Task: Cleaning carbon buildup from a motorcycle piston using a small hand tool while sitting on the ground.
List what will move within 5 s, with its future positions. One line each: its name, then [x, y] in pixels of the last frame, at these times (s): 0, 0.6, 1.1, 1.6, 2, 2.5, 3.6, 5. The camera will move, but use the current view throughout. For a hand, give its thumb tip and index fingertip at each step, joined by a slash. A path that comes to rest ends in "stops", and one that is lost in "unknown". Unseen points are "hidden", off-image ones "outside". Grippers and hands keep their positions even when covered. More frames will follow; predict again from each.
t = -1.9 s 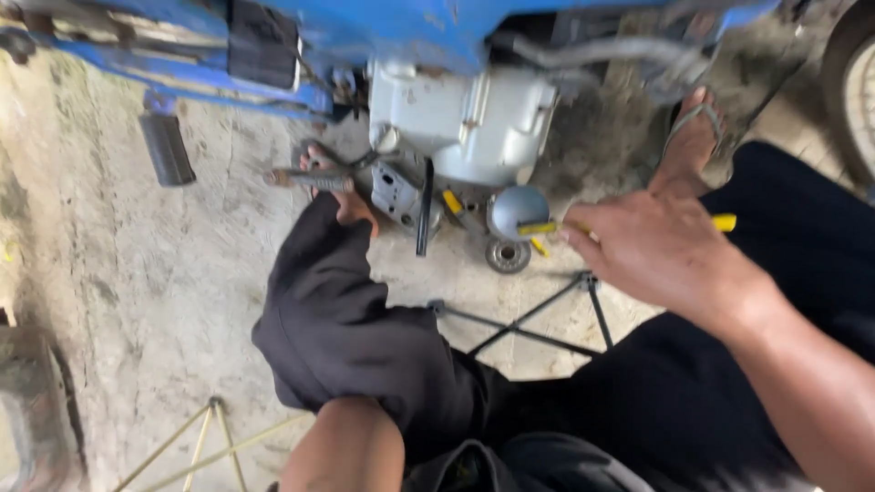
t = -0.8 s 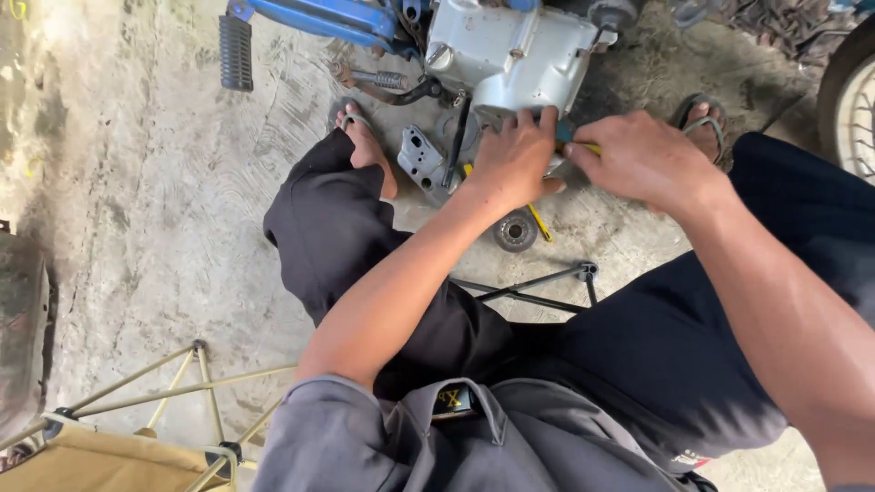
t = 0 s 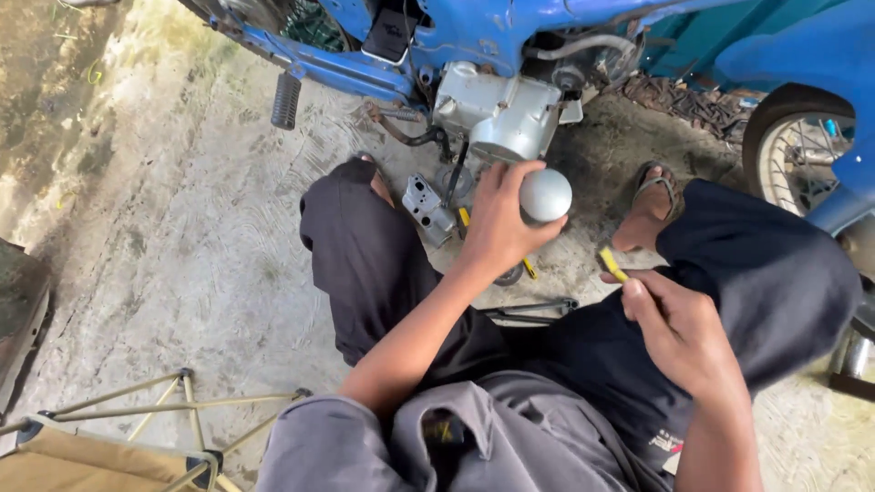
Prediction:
silver metal piston: [544, 195] [533, 311] [520, 299] [509, 287] [517, 287] [515, 288] [516, 283] [505, 285]
small yellow-handled brush: [632, 284] [578, 347] [593, 304] [563, 320] [574, 304] [570, 308] [565, 317] [568, 308]
left hand: [557, 222]/[542, 171] [529, 267]/[549, 290] [528, 247]/[537, 268] [516, 243]/[520, 257] [533, 241]/[532, 252] [527, 241]/[531, 258] [527, 239]/[530, 256] [517, 238]/[516, 252]
right hand: [629, 289]/[624, 292] [571, 344]/[563, 343] [558, 314]/[562, 311] [539, 313]/[548, 335] [550, 291]/[562, 310] [547, 294]/[559, 310] [543, 301]/[555, 318] [543, 298]/[557, 322]

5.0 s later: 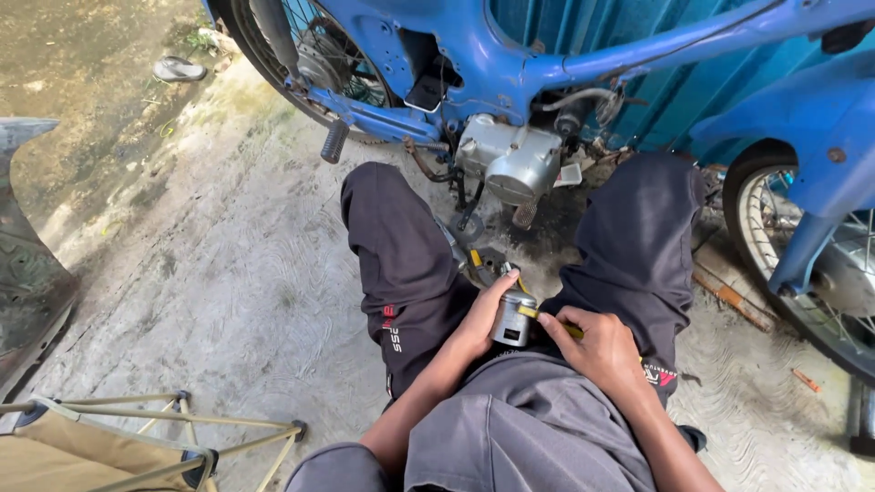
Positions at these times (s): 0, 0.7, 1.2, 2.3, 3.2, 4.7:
silver metal piston: [513, 318] [521, 317] [517, 317] [515, 313] [516, 312] [529, 307]
small yellow-handled brush: [570, 329] [710, 350] hidden [789, 421] [571, 335] [575, 324]
left hand: [521, 272]/[523, 291] [529, 283]/[537, 307] [532, 282]/[538, 301] [519, 275]/[529, 296] [523, 268]/[535, 287] [530, 284]/[539, 284]
right hand: [545, 318]/[561, 346] [642, 346]/[680, 369] [785, 469]/[760, 462] [691, 333]/[671, 307] [550, 322]/[546, 324] [549, 319]/[549, 323]

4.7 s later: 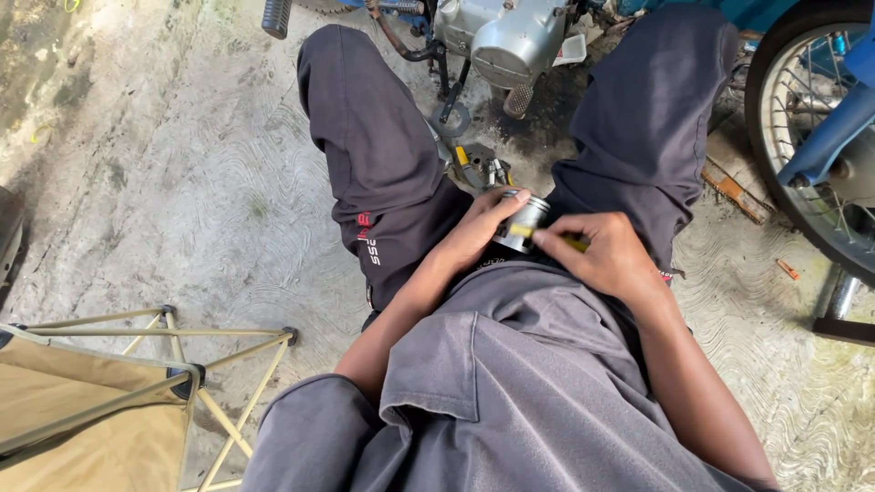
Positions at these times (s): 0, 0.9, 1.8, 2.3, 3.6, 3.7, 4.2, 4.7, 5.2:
silver metal piston: [521, 223] [508, 227] [506, 225] [502, 224] [500, 225] [504, 221] [501, 218] stops
small yellow-handled brush: [574, 243] [566, 248] [559, 239] [563, 234] [558, 237] [555, 246] [553, 241] [554, 238] [551, 232]
left hand: [522, 197]/[532, 196] [522, 185]/[529, 200] [521, 187]/[523, 198] [523, 187]/[521, 197] [515, 188]/[517, 198] [516, 187]/[517, 198] [513, 183]/[514, 193] stops
right hand: [545, 238]/[545, 242] [543, 229]/[549, 245] [536, 227]/[539, 250] [543, 224]/[546, 242] [533, 234]/[539, 256] [534, 231]/[541, 256] [533, 224]/[540, 248] stops

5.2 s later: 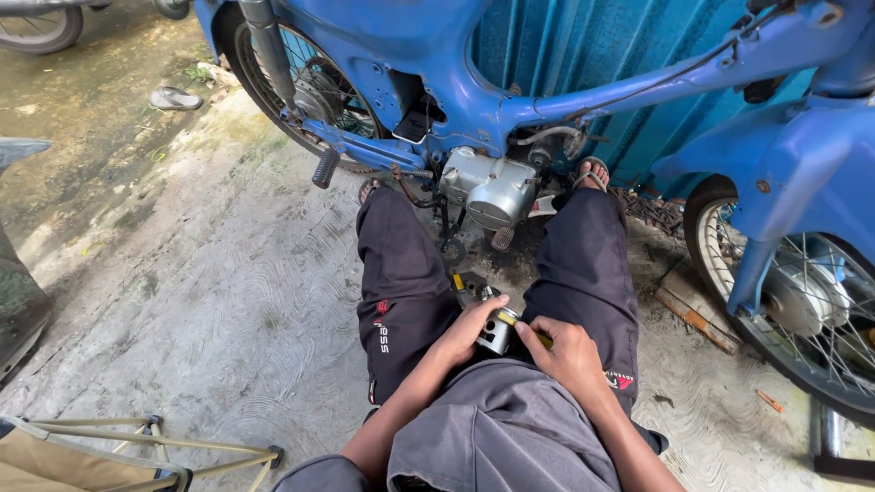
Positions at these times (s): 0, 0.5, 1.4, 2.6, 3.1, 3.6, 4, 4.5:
left hand: [509, 296]/[509, 310] [510, 296]/[510, 310] [510, 297]/[510, 309] [507, 298]/[511, 308] [504, 296]/[515, 306] [482, 293]/[514, 307] [501, 304]/[516, 315] [507, 303]/[513, 313]

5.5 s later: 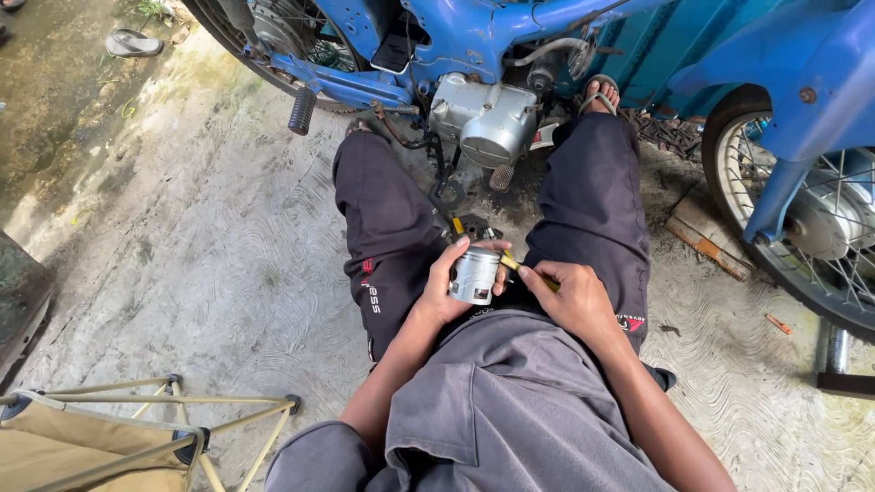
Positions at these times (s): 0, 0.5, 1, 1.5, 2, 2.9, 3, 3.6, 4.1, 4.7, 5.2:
silver metal piston: [474, 275] [489, 280] stops
left hand: [464, 238]/[510, 243] [485, 242]/[510, 247] [500, 246]/[511, 249] [504, 246]/[511, 253] stops

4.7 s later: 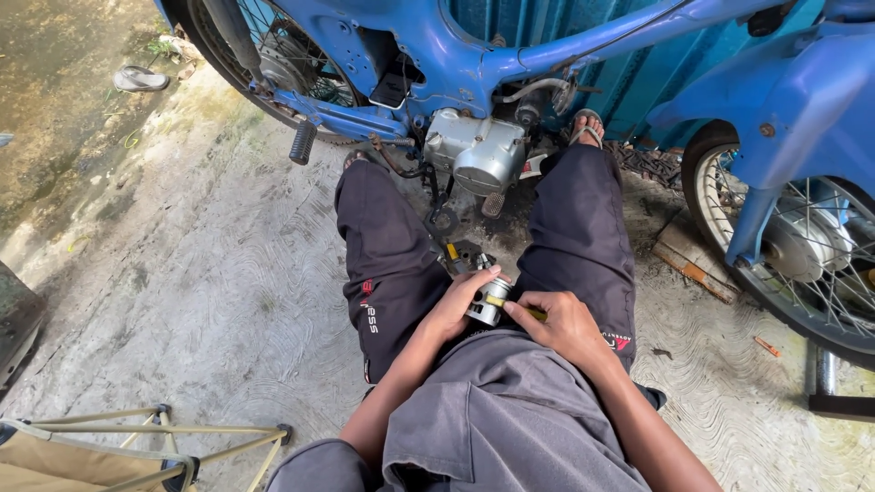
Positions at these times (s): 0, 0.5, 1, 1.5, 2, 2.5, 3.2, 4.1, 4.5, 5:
silver metal piston: [489, 299] [492, 300] [502, 268] [513, 240] [473, 256] [433, 207] [439, 225] [510, 224] [502, 233] [496, 230]
small yellow-handled brush: [535, 313] [538, 311] [548, 293] [556, 268] [609, 274] [602, 294] [591, 281] [582, 258] [547, 229] [531, 220]
left hand: [502, 268]/[505, 277] [503, 269]/[505, 278] [509, 238]/[516, 236] [506, 225]/[522, 213] [487, 274]/[479, 226] [451, 230]/[423, 177] [453, 247]/[428, 195] [509, 250]/[511, 195] [502, 254]/[500, 204] [493, 253]/[490, 204]
right hand: [514, 303]/[523, 324] [516, 300]/[522, 317] [518, 294]/[521, 304] [534, 259]/[537, 265] [586, 268]/[587, 274] [583, 288]/[584, 296] [564, 275]/[568, 282] [576, 258]/[570, 250] [535, 229]/[528, 216] [522, 221]/[518, 213]

